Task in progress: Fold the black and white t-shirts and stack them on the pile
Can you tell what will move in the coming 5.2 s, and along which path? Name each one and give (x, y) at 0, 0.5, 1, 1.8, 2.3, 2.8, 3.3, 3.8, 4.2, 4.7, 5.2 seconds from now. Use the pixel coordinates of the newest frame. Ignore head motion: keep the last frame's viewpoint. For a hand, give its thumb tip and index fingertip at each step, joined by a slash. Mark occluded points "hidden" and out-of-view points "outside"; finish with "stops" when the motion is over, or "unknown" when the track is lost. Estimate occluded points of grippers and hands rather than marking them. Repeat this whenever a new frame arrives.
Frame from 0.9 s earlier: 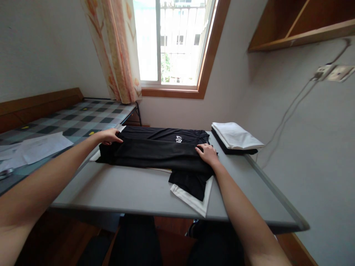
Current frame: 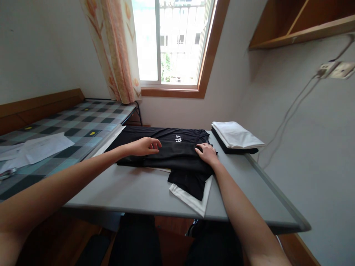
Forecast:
left hand: (159, 151)/(160, 148) (152, 149)/(145, 147) (147, 153)/(147, 148) (149, 146)/(150, 142) (152, 151)/(152, 146) (153, 152)/(154, 148) (158, 152)/(158, 149) (140, 139)/(142, 137) (146, 150)/(145, 142) (152, 150)/(150, 142) (163, 153)/(164, 145)
right hand: (196, 148)/(196, 146) (196, 149)/(197, 146) (196, 149)/(196, 146) (196, 149)/(196, 146) (196, 149)/(196, 146) (196, 149)/(196, 146) (196, 149)/(197, 146) (196, 149)/(196, 146) (196, 149)/(197, 146) (196, 148)/(196, 146) (212, 148)/(214, 151)

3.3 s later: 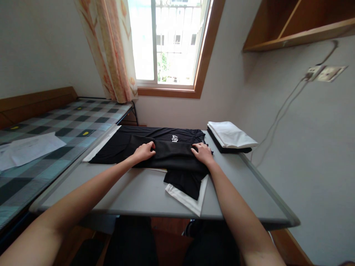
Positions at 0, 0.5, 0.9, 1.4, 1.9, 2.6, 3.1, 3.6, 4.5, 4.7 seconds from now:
plain black t-shirt: (163, 155) (162, 155) (163, 155) (163, 155) (167, 156) (167, 156) (167, 157) (167, 156) (168, 156) (171, 156)
left hand: (154, 152)/(154, 149) (135, 139)/(138, 136) (142, 150)/(141, 142) (147, 150)/(146, 142) (159, 153)/(160, 145) (157, 151)/(160, 145) (156, 152)/(154, 145) (152, 151)/(153, 151) (162, 155)/(162, 151) (163, 158)/(173, 154)
right hand: (192, 149)/(193, 146) (192, 148)/(192, 146) (192, 149)/(193, 146) (192, 148)/(192, 145) (207, 148)/(210, 150) (202, 148)/(208, 147) (202, 147)/(208, 144) (203, 147)/(204, 148) (204, 153)/(207, 153) (204, 150)/(208, 151)

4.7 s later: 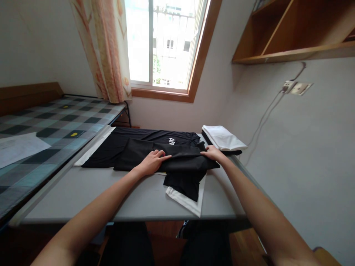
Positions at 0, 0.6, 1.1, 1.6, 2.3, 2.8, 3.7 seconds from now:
plain black t-shirt: (169, 158) (155, 152) (151, 160) (150, 161) (151, 160) (151, 160) (149, 158)
left hand: (162, 160)/(171, 156) (167, 163)/(171, 155) (152, 138)/(155, 138) (158, 154)/(158, 147) (157, 152)/(159, 147) (156, 152)/(157, 150) (159, 155)/(160, 149)

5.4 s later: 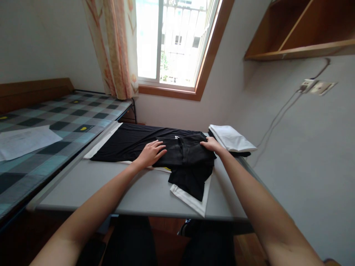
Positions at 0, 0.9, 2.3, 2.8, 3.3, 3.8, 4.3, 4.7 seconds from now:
plain black t-shirt: (180, 151) (167, 151) (169, 153) (170, 152) (170, 152) (170, 155) (169, 154) (169, 149)
left hand: (165, 151)/(165, 147) (160, 148)/(157, 137) (163, 145)/(162, 138) (163, 146)/(161, 137) (159, 145)/(159, 138) (167, 154)/(160, 142) (159, 149)/(158, 140) (162, 151)/(160, 143)
right hand: (199, 142)/(200, 141) (174, 146)/(176, 140) (171, 137)/(169, 138) (171, 137)/(171, 139) (172, 136)/(173, 138) (161, 140)/(160, 139) (161, 140)/(162, 137) (164, 135)/(163, 133)

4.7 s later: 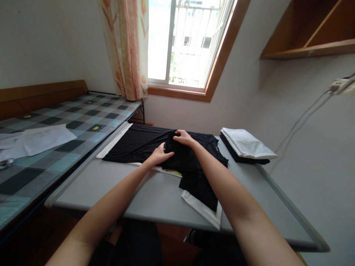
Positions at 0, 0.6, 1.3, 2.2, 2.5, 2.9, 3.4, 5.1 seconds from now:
plain black t-shirt: (180, 152) (178, 145) (176, 145) (177, 144) (181, 145) (184, 146) (183, 148) hidden
left hand: (173, 154)/(170, 145) (164, 154)/(174, 152) (165, 155)/(172, 154) (169, 152)/(173, 149) (176, 154)/(178, 151) (178, 155)/(180, 152) (179, 152)/(176, 157) (177, 154)/(174, 160)
right hand: (174, 137)/(174, 136) (194, 151)/(191, 148) (192, 156)/(182, 147) (187, 154)/(184, 146) (192, 150)/(190, 143) (192, 144)/(199, 144) (188, 151)/(188, 145) unknown

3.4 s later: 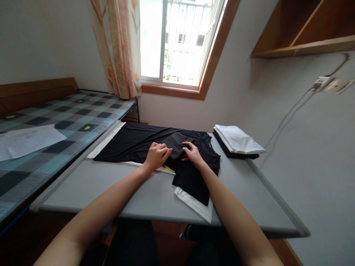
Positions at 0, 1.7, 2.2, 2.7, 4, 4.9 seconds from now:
plain black t-shirt: (176, 146) hidden hidden (243, 136) stops
left hand: (172, 150)/(169, 155) (170, 152)/(167, 158) (170, 152)/(167, 158) (170, 153)/(168, 157) (170, 155)/(169, 156) (146, 140)/(139, 136)

